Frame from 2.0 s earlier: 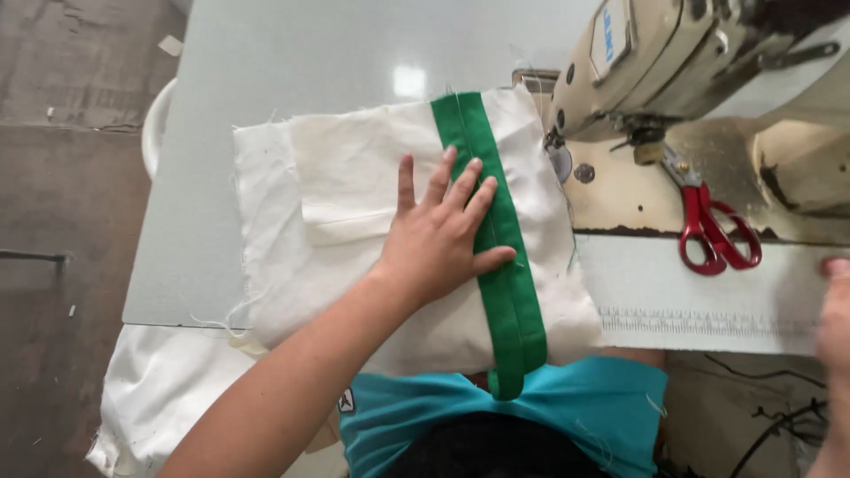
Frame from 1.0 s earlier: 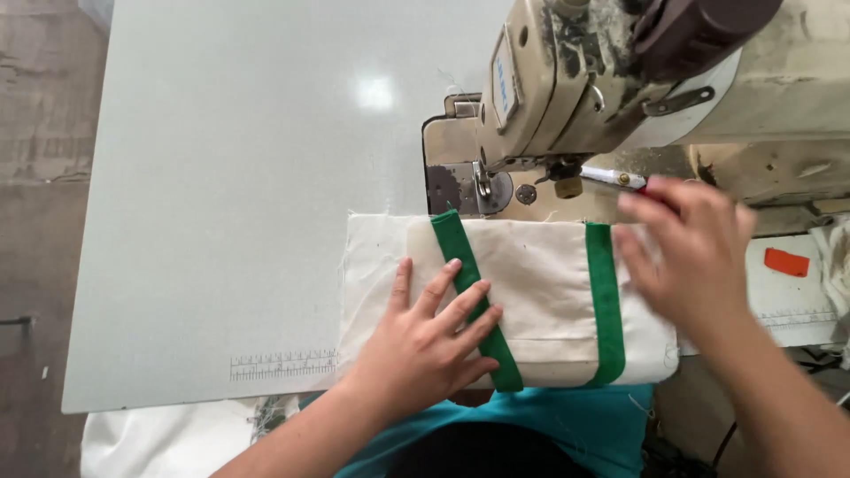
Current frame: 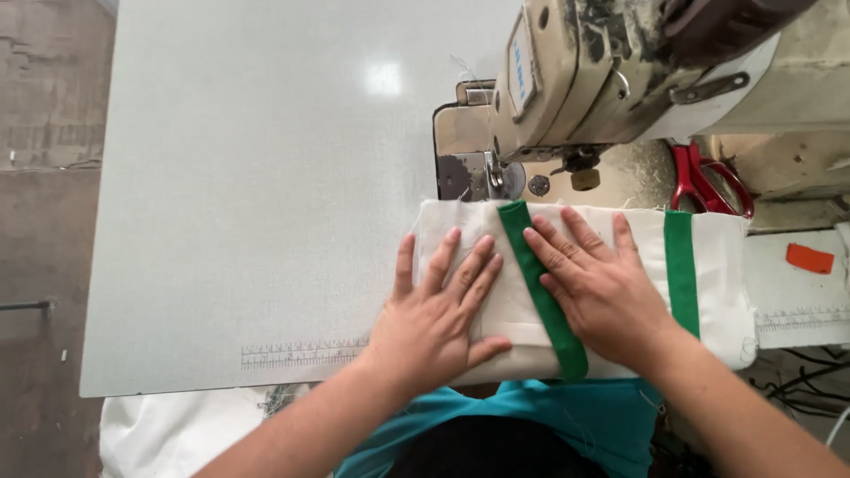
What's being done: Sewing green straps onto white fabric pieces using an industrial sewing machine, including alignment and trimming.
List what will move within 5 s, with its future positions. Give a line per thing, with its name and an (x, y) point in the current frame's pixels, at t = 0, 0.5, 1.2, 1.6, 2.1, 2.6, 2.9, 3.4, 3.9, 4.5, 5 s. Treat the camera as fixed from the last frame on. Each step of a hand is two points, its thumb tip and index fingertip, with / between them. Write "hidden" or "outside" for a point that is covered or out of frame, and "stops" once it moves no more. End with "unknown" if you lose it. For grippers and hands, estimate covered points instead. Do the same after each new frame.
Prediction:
white fabric panel with green strap: (578, 289) (577, 290) (562, 292) (553, 292) (553, 289) (574, 289) (583, 283) (590, 269) (583, 274) (586, 277) (588, 283)
left hand: (514, 348)/(502, 255) (505, 332)/(491, 250) (490, 310)/(470, 249) (465, 289)/(463, 248) (468, 279)/(471, 240) (487, 296)/(470, 253) (502, 295)/(494, 212) (504, 262)/(494, 182) (503, 263)/(491, 190) (503, 260)/(488, 187) (519, 347)/(505, 308)
right hand: (545, 282)/(526, 231) (539, 272)/(537, 212) (514, 275)/(531, 256) (497, 267)/(506, 255) (492, 268)/(512, 257) (499, 284)/(495, 243) (506, 286)/(498, 232) (510, 254)/(504, 204) (666, 215)/(668, 188) (798, 224)/(823, 201) (620, 288)/(607, 262)

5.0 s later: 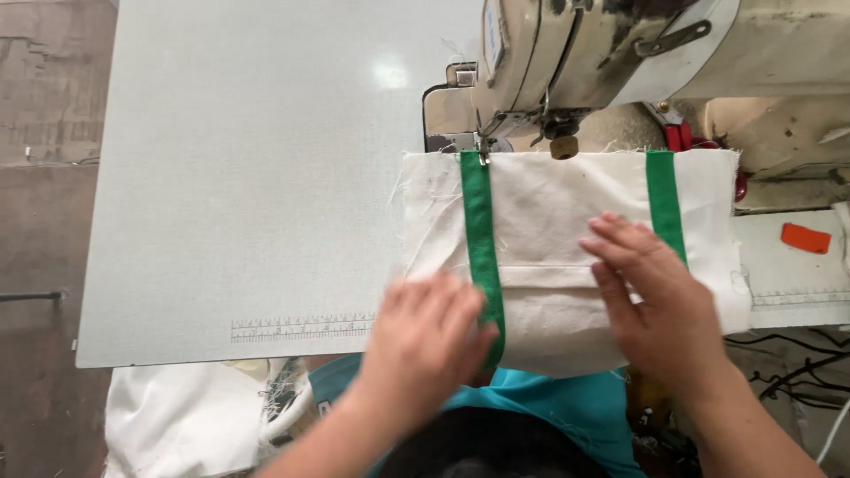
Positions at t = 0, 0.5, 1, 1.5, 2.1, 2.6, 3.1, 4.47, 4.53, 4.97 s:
white fabric panel with green strap: (568, 259) (569, 263) (570, 256) (566, 253) (570, 246) (561, 246) (561, 243) (562, 237) (563, 240) (569, 240)
red-handled scissors: (679, 135) (679, 135) (679, 135) (679, 135) (679, 135) (679, 135) (679, 135) (744, 219) (752, 211) (778, 222)
left hand: (498, 321)/(484, 283) (471, 353)/(473, 343) (487, 350)/(483, 326) (482, 286)/(469, 201) (488, 226)/(469, 147) (476, 103)/(470, 79) (485, 86)/(485, 59) (444, 122)/(458, 119) (445, 122)/(454, 116) (444, 114)/(446, 120)
right hand: (602, 265)/(589, 239) (543, 291)/(535, 264) (493, 330)/(480, 291) (496, 349)/(480, 285) (507, 288)/(490, 226) (615, 244)/(628, 206) (712, 219)/(741, 226) (745, 220)/(731, 238) (745, 226)/(731, 208) (769, 241)/(787, 240)

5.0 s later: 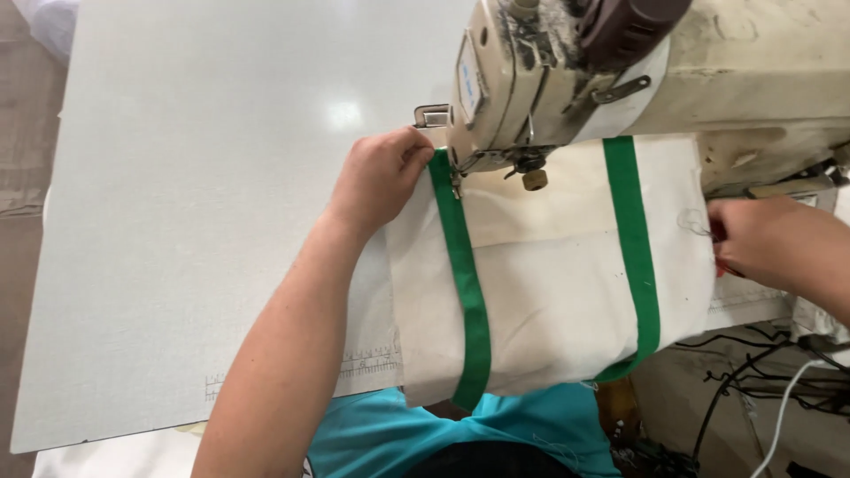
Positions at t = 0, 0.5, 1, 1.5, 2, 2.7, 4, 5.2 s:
white fabric panel with green strap: (547, 259) (542, 259) (547, 245) (547, 257) (554, 263) (515, 254) (552, 258) (552, 261)
red-handled scissors: (716, 231) (642, 372) (439, 243) (758, 367) (824, 306) (819, 272) hidden hidden
left hand: (423, 150)/(426, 156) (419, 159)/(418, 167) (426, 156)/(418, 166) (295, 136)/(229, 109) (578, 402)/(541, 377) (635, 249)/(614, 270) outside (476, 280)/(452, 246)
right hand: (710, 248)/(724, 246) (689, 408)/(653, 393) (482, 258)/(470, 309) (747, 422)/(765, 402) (724, 322)/(780, 357) (679, 286)/(730, 314) (543, 327)/(534, 304) (496, 343)/(477, 278)

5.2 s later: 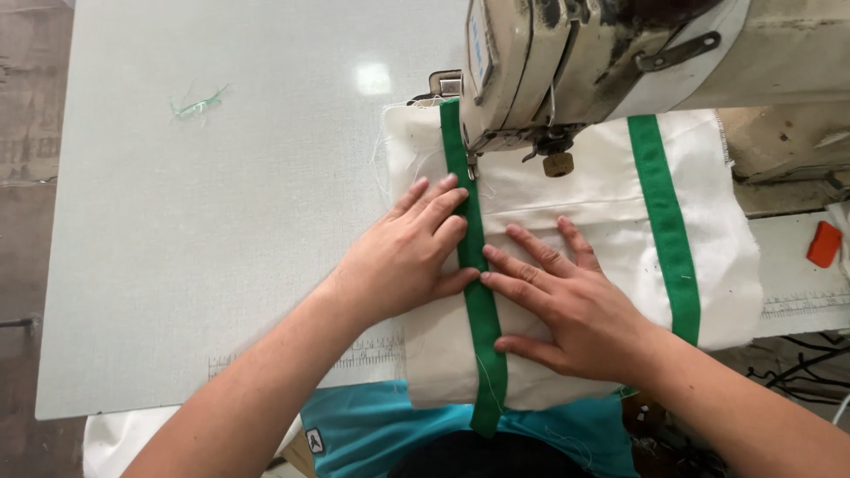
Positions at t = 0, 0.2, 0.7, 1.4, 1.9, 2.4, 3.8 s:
white fabric panel with green strap: (568, 252) (573, 249) (569, 228) (571, 221) (569, 219) (567, 217) (558, 200)
left hand: (477, 273)/(454, 234) (479, 269)/(457, 233) (471, 220)/(457, 177) (496, 309)/(485, 233) (490, 306)/(475, 226) (489, 291)/(472, 215) (483, 295)/(470, 228)
right hand: (494, 345)/(477, 273) (498, 340)/(478, 267) (494, 288)/(477, 221) (513, 332)/(496, 287) (522, 361)/(506, 340) (525, 364)/(502, 327) (519, 343)/(492, 305)

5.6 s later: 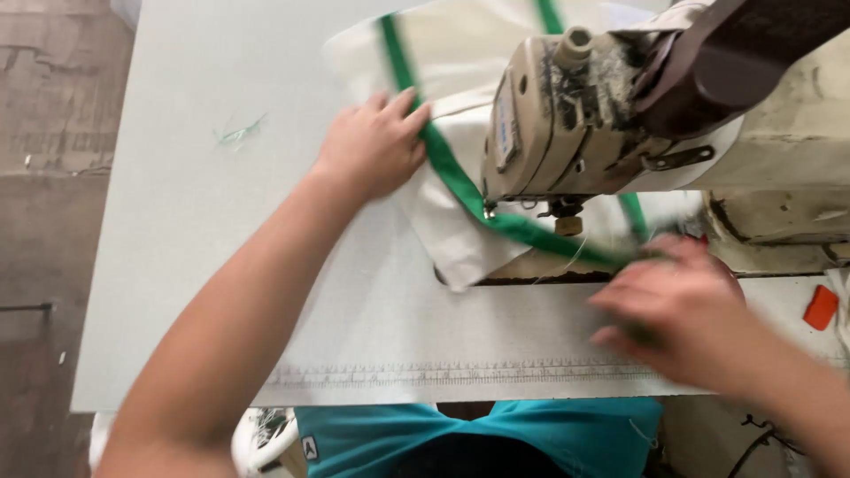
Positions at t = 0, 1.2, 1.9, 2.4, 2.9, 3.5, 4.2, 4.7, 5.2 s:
white fabric panel with green strap: (465, 133) (387, 157) (377, 146) (376, 146) (371, 291) (396, 332) (400, 285) (394, 273) (392, 234)
left hand: (423, 168)/(442, 137) (463, 248)/(478, 229) (465, 230)/(478, 213) (462, 230)/(475, 212) (384, 380)/(335, 379) (492, 363)/(483, 299) (495, 327)/(489, 262) (505, 403)/(491, 311) (505, 346)/(488, 263)
right hand: (576, 387)/(555, 341) (778, 263)/(824, 241) unknown

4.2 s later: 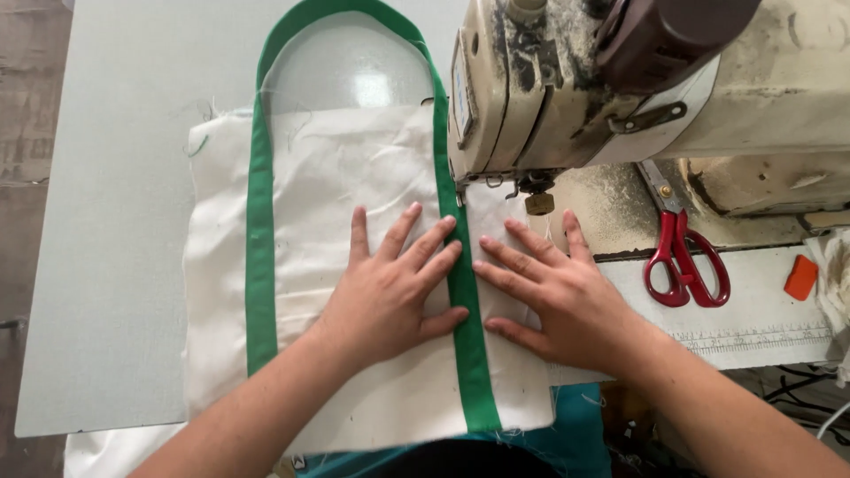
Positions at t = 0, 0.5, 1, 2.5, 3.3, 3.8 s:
white fabric panel with green strap: (365, 276) (358, 263) (354, 222) (352, 198) (353, 198) (343, 150)
red-handled scissors: (677, 239) (677, 239) (677, 239) (621, 209) (674, 204) (674, 204)
left hand: (469, 314)/(460, 246) (483, 393)/(465, 297) (481, 333)/(459, 247) (473, 312)/(454, 223) (465, 330)/(452, 240) (464, 275)/(450, 188)
right hand: (486, 326)/(471, 265) (491, 385)/(479, 330) (486, 332)/(474, 277) (584, 200)/(614, 235) (494, 379)/(478, 333) (484, 317)/(474, 279)

